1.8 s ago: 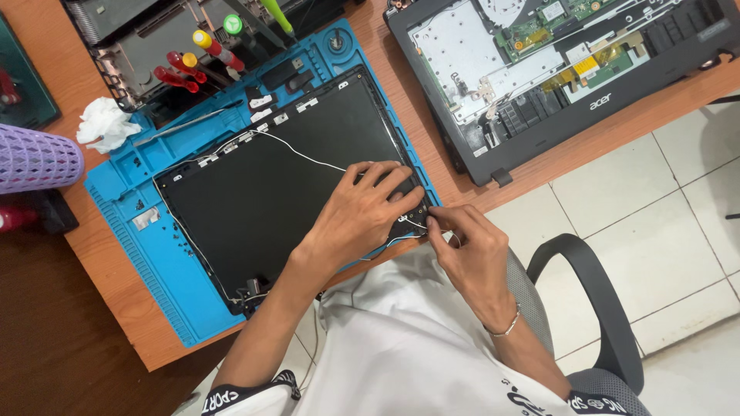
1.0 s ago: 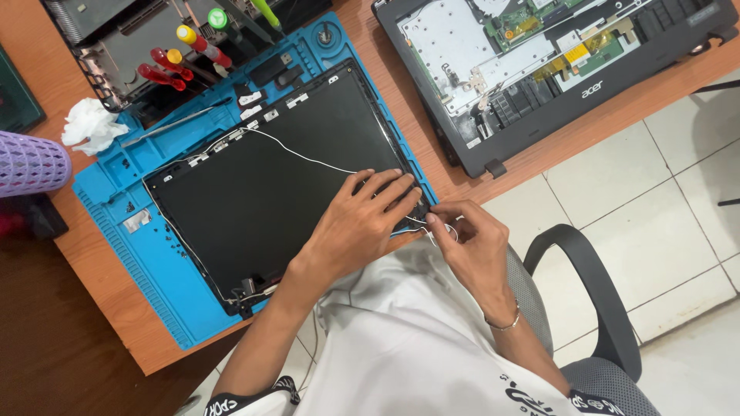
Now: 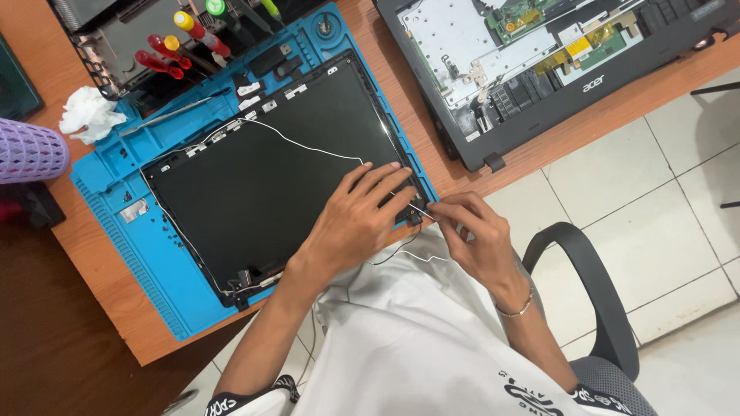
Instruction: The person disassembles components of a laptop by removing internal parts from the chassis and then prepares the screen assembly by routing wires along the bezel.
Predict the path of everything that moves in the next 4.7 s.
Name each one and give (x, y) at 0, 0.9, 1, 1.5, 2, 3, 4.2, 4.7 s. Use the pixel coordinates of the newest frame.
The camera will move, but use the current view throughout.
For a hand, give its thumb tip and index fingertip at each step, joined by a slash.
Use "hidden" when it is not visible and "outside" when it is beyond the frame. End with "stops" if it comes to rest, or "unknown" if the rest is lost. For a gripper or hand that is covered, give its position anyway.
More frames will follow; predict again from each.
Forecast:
thin white antenna wire: (310, 149) (304, 160) (300, 165) (300, 171) (334, 72) (336, 73) (333, 70) (331, 65)
left hand: (421, 226)/(410, 194) (374, 230)/(354, 240) (351, 225)/(331, 245) (299, 186)/(292, 178) (425, 244)/(408, 234) (413, 217)/(409, 217) (416, 208)/(409, 210) (419, 198)/(412, 201)

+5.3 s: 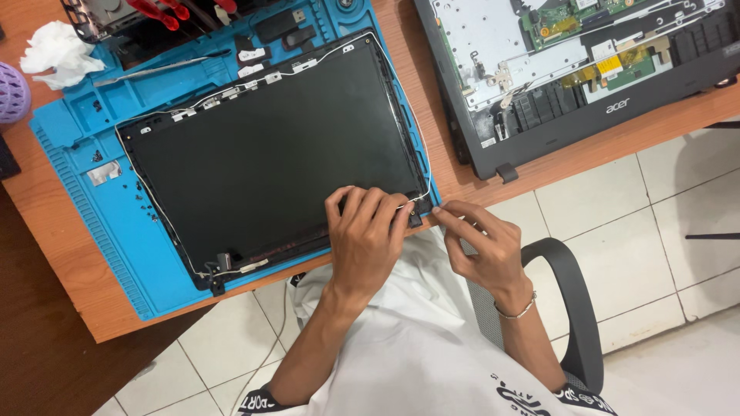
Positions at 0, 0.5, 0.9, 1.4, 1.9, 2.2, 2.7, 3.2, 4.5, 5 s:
left hand: (411, 204)/(402, 205) (410, 210)/(403, 211) (412, 196)/(404, 197) (411, 203)/(402, 204) (408, 213)/(404, 213) (393, 215)/(389, 208) (382, 223)/(377, 225) (387, 221)/(381, 213) (394, 222)/(392, 217) (378, 238)/(376, 232)
right hand: (451, 225)/(437, 208) (445, 224)/(428, 204) (445, 226)/(423, 206) (447, 227)/(425, 202) (449, 230)/(426, 201) (448, 227)/(427, 201) (445, 226)/(422, 201) (441, 227)/(417, 204) (437, 229)/(411, 206) (438, 229)/(409, 207)

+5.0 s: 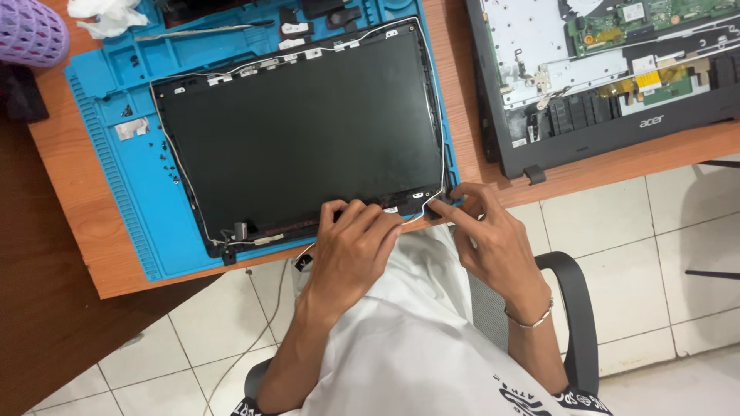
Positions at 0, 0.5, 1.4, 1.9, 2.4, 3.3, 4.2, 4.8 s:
thin white antenna wire: (384, 25) (381, 28) (385, 32) (380, 27) (386, 26) (382, 28) (371, 18) outside
left hand: (400, 227)/(399, 221) (387, 245)/(384, 236) (303, 259)/(299, 253) (366, 228)/(363, 220) (376, 215)/(377, 211) (307, 220)/(329, 202) (223, 236)/(236, 217) (245, 216)/(248, 206)
right hand: (459, 226)/(434, 199) (457, 231)/(430, 203) (446, 239)/(418, 216) (450, 234)/(430, 212) (465, 175)/(458, 158) (456, 165)/(457, 147) (438, 141)/(431, 139) (419, 124)/(422, 119)

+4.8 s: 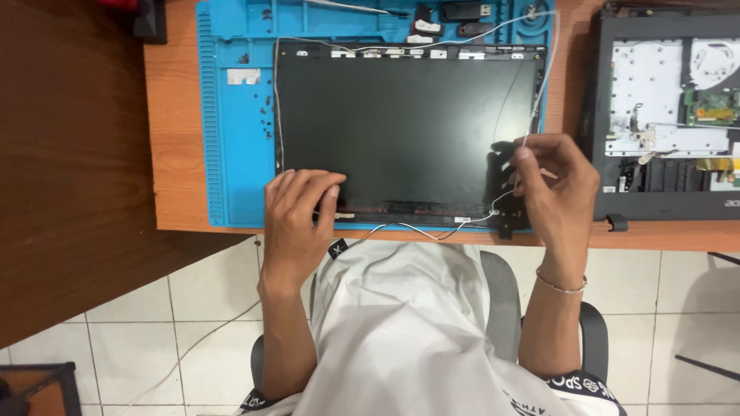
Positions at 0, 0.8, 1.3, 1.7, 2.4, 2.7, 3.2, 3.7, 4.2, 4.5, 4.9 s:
thin white antenna wire: (520, 17) (513, 15) (505, 17) (504, 16) (490, 19) (486, 19) (483, 18) (486, 18) (479, 18) stops
left hand: (334, 188)/(338, 179) (341, 61)/(349, 42) (328, 39)/(334, 35) (328, 33)/(331, 29) (318, 38)/(329, 33) (316, 46)/(333, 42) (335, 43)/(338, 33) (330, 37)/(328, 33) (318, 31)/(318, 26) (307, 29)/(306, 24) (297, 37)/(297, 38)
right hand: (520, 149)/(522, 145) (443, 50)/(444, 26) (429, 43)/(432, 35) (426, 37)/(428, 29) (400, 66)/(366, 39) (400, 67)/(360, 40) (398, 69)/(354, 41) (393, 75)/(357, 43) (395, 74)/(361, 45) (386, 81)/(346, 46) (384, 86)/(343, 43)

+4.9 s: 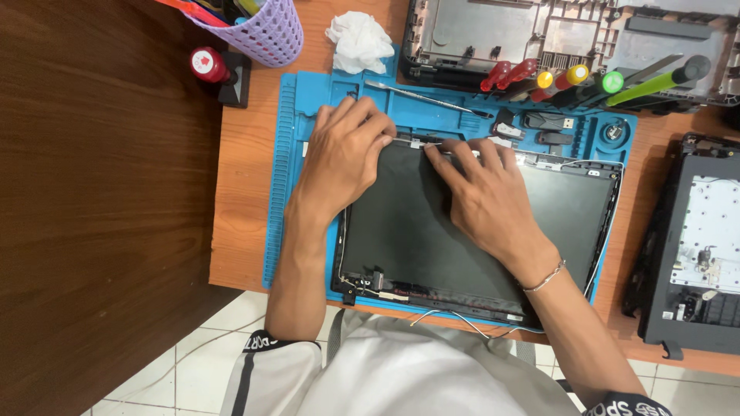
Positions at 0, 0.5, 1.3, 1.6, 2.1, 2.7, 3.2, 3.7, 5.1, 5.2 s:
left hand: (388, 136)/(387, 138) (386, 143)/(388, 143) (384, 125)/(384, 126) (384, 129)/(382, 130) (378, 133)/(380, 131) (371, 134)/(379, 129) (377, 127)/(383, 124) (370, 129)/(375, 126) (347, 127)/(353, 125) (346, 127)/(355, 123)
right hand: (462, 190)/(430, 146) (451, 190)/(419, 144) (453, 187)/(422, 146) (443, 185)/(408, 139) (443, 183)/(409, 137) (442, 178)/(401, 139) (440, 175)/(396, 141) (440, 176)/(395, 135) (431, 177)/(387, 132) (430, 179)/(386, 132)

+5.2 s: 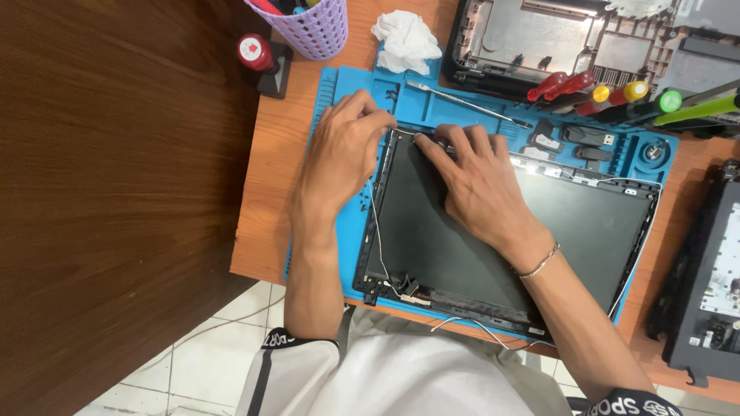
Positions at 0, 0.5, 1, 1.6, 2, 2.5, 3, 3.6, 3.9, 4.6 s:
left hand: (382, 127)/(390, 124) (380, 128)/(387, 127) (374, 134)/(390, 130) (376, 135)/(387, 133) (377, 143)/(385, 140) (387, 134)/(391, 119) (387, 150)/(399, 135) (370, 175)/(388, 157) (371, 171)/(388, 157) (368, 184)/(382, 167)
right hand: (458, 185)/(420, 135) (455, 183)/(418, 138) (455, 180)/(417, 139) (447, 175)/(406, 132) (449, 176)/(406, 132) (450, 177)/(407, 135) (444, 175)/(401, 140) (442, 176)/(396, 142) (443, 179)/(398, 142) (445, 184)/(398, 148)

